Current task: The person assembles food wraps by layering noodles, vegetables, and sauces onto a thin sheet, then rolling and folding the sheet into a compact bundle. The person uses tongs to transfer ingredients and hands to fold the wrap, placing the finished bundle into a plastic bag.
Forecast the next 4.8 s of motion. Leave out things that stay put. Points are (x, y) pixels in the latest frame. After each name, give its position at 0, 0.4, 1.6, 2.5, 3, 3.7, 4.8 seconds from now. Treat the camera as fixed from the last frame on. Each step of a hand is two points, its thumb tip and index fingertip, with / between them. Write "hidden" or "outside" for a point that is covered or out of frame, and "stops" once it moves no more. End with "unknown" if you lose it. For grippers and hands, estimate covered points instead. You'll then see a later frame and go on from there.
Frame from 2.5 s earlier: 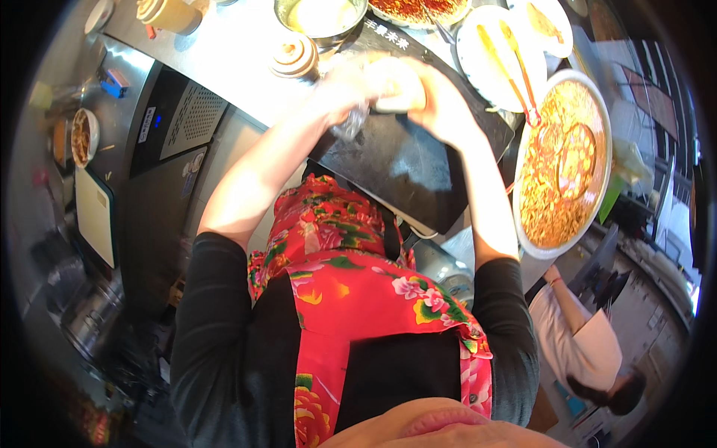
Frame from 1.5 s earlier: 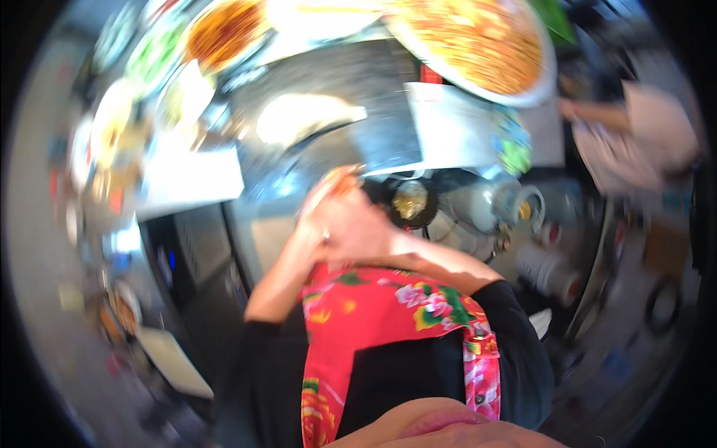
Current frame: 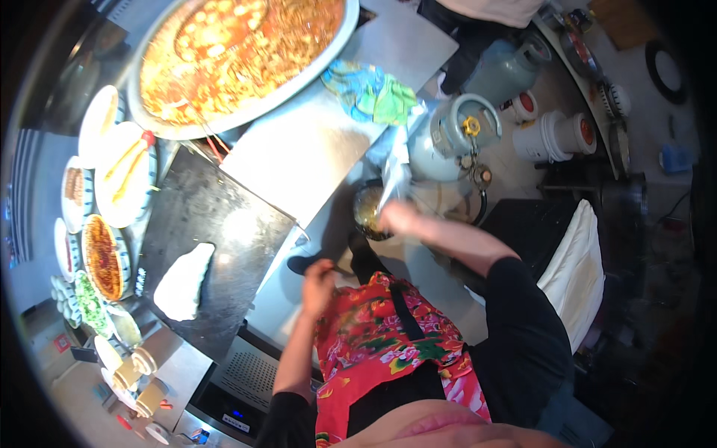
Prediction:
rolled food wrap: (183, 282) (183, 282) (183, 282) (183, 282) (187, 306) (207, 321) (209, 422)
clear plastic bag: (395, 174) (321, 316) (226, 342) (206, 354) (200, 285) (226, 320) (200, 404)
left hand: (335, 275)/(324, 261) (315, 304)/(320, 293) (214, 337)/(197, 321) (201, 406)/(204, 401) (212, 338)/(208, 330) (215, 358)/(196, 281) (190, 428)/(183, 384)
right hand: (380, 225)/(387, 225) (330, 290)/(313, 265) (234, 333)/(210, 314) (205, 218)/(200, 242) (213, 287)/(172, 286) (198, 293)/(229, 291) (148, 384)/(135, 356)

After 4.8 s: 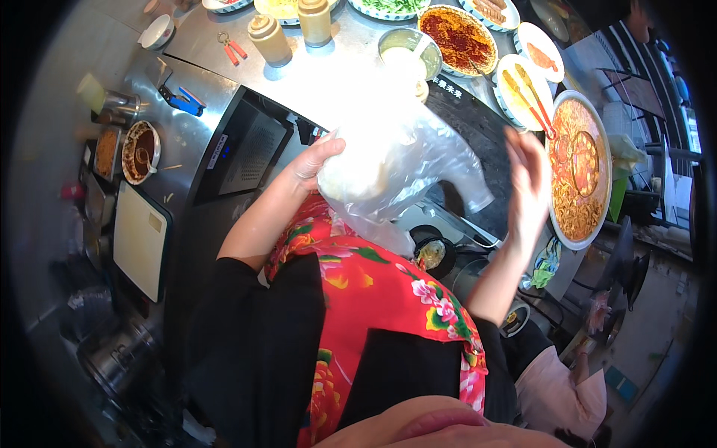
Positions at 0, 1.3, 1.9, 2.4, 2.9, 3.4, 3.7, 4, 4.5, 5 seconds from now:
rolled food wrap: (353, 170) (321, 113) (290, 121) (284, 114) (282, 110) (286, 108) (308, 109) stops
clear plastic bag: (387, 162) (325, 112) (291, 115) (286, 109) (283, 104) (287, 102) (310, 102) stops
left hand: (341, 141)/(370, 123) (332, 100)/(335, 93) (282, 106)/(291, 101) (280, 79)/(288, 77) (282, 71)/(291, 72) (284, 70)/(287, 69) (295, 83)/(307, 76) (360, 253)/(369, 249) (359, 249)/(362, 246) (380, 219)/(380, 217)
right hand: (500, 158)/(503, 137) (333, 100)/(332, 90) (289, 95)/(291, 94) (284, 87)/(287, 85) (282, 73)/(286, 68) (291, 88)/(291, 83) (307, 172)/(305, 156) (354, 266)/(354, 255) (346, 259)/(347, 256) (351, 233)/(353, 229)

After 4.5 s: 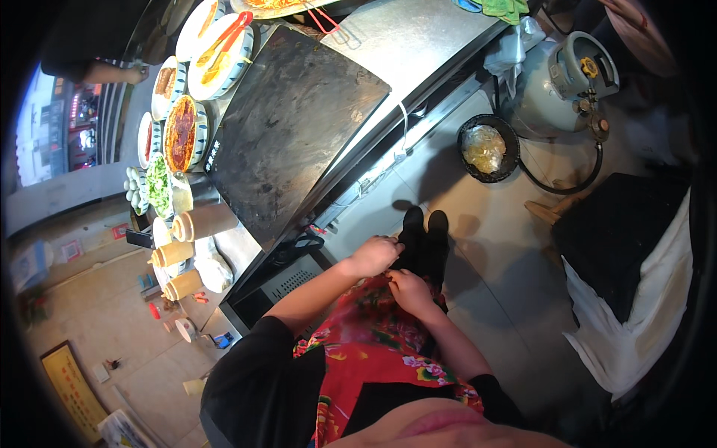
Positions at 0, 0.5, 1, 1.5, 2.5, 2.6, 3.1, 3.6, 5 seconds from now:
thin round wrapper sheet: hidden hidden hidden hidden hidden hidden hidden (671, 330) (659, 302)
left hand: (395, 259)/(397, 253) (399, 204)/(401, 201) (299, 104)/(284, 99) (272, 78)/(256, 71) (404, 233)/(420, 222) (409, 217)/(426, 197) (515, 201)/(569, 174) (592, 79)/(614, 85) (622, 300)/(621, 294)
right hand: (391, 282)/(390, 277) (399, 243)/(397, 238) (396, 236)/(393, 230) (405, 228)/(400, 221) (402, 243)/(401, 229) (405, 259)/(402, 245) (512, 280)/(531, 271) (547, 303)/(549, 292) (616, 318)/(616, 313)

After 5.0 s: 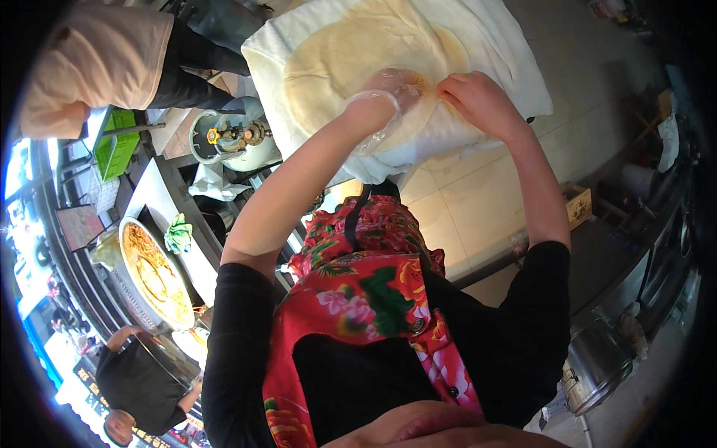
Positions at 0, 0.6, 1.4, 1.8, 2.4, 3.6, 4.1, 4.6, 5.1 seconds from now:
thin round wrapper sheet: (364, 73) (393, 57) (387, 58) (389, 55) (385, 52) (381, 51) (385, 50) (383, 51) (389, 48)
left hand: (416, 93)/(418, 87) (422, 102)/(426, 96) (414, 91)/(415, 88) (415, 88)/(416, 83) (420, 94)/(412, 88) (411, 88)/(398, 85) (401, 84)/(393, 82) (405, 87)/(395, 84) (401, 84)/(393, 77)
right hand: (448, 96)/(444, 93) (440, 98)/(450, 103) (434, 95)/(430, 98) (430, 96)/(427, 96) (423, 95)/(424, 93) (415, 92)/(425, 85) (414, 89)/(430, 86) (414, 93)/(429, 87) (416, 94)/(433, 90)

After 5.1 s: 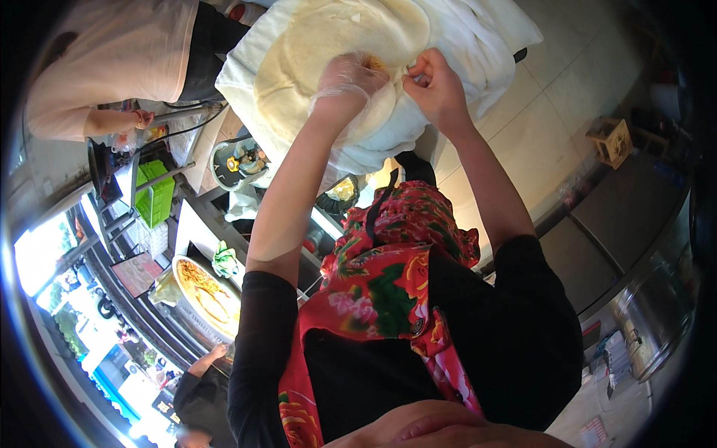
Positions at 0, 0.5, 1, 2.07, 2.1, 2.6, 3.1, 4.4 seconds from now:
thin round wrapper sheet: (336, 59) (334, 62) (340, 55) (297, 80) (295, 78) (228, 111) (175, 320) (300, 334)
left hand: (383, 76)/(374, 71) (382, 73)/(370, 67) (328, 44)/(336, 47) (234, 62)/(239, 60) (229, 63)/(231, 61) (179, 122)/(166, 110) (130, 292)/(132, 281) (331, 351)/(322, 348)
right hand: (402, 81)/(417, 71) (406, 80)/(417, 71) (406, 83)/(402, 74) (353, 139)/(338, 128) (356, 141)/(340, 131) (377, 133)/(365, 126) (402, 97)/(387, 93) (315, 327)/(313, 329)

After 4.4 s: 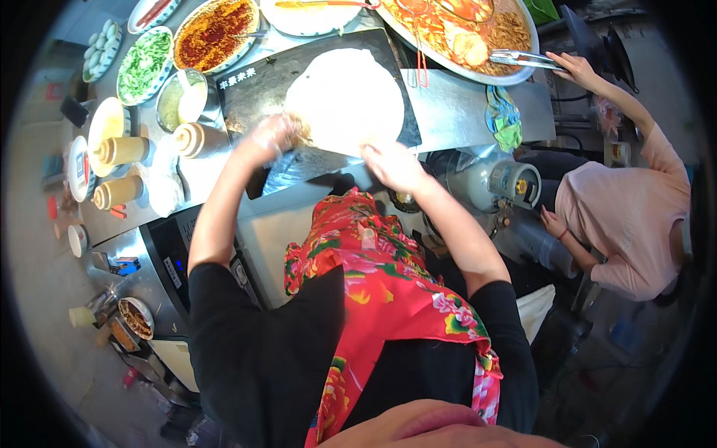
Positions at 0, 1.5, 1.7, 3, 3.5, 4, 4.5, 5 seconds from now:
thin round wrapper sheet: (517, 323) (517, 323) (517, 323) (503, 313) (501, 313) (507, 317) (497, 343) (505, 404)
left hand: (290, 137)/(302, 123) (453, 200)/(461, 196) (475, 225)/(482, 223) (508, 305)/(513, 305) (517, 307)/(518, 307) (512, 302)/(512, 303) (512, 301)/(512, 299) (498, 297)/(497, 296)
right hand: (366, 159)/(359, 146) (473, 235)/(476, 222) (504, 292)/(506, 286) (515, 302)/(514, 304) (515, 315)/(516, 316) (508, 340)/(512, 334) (495, 384)/(502, 377) (519, 419)/(520, 418)

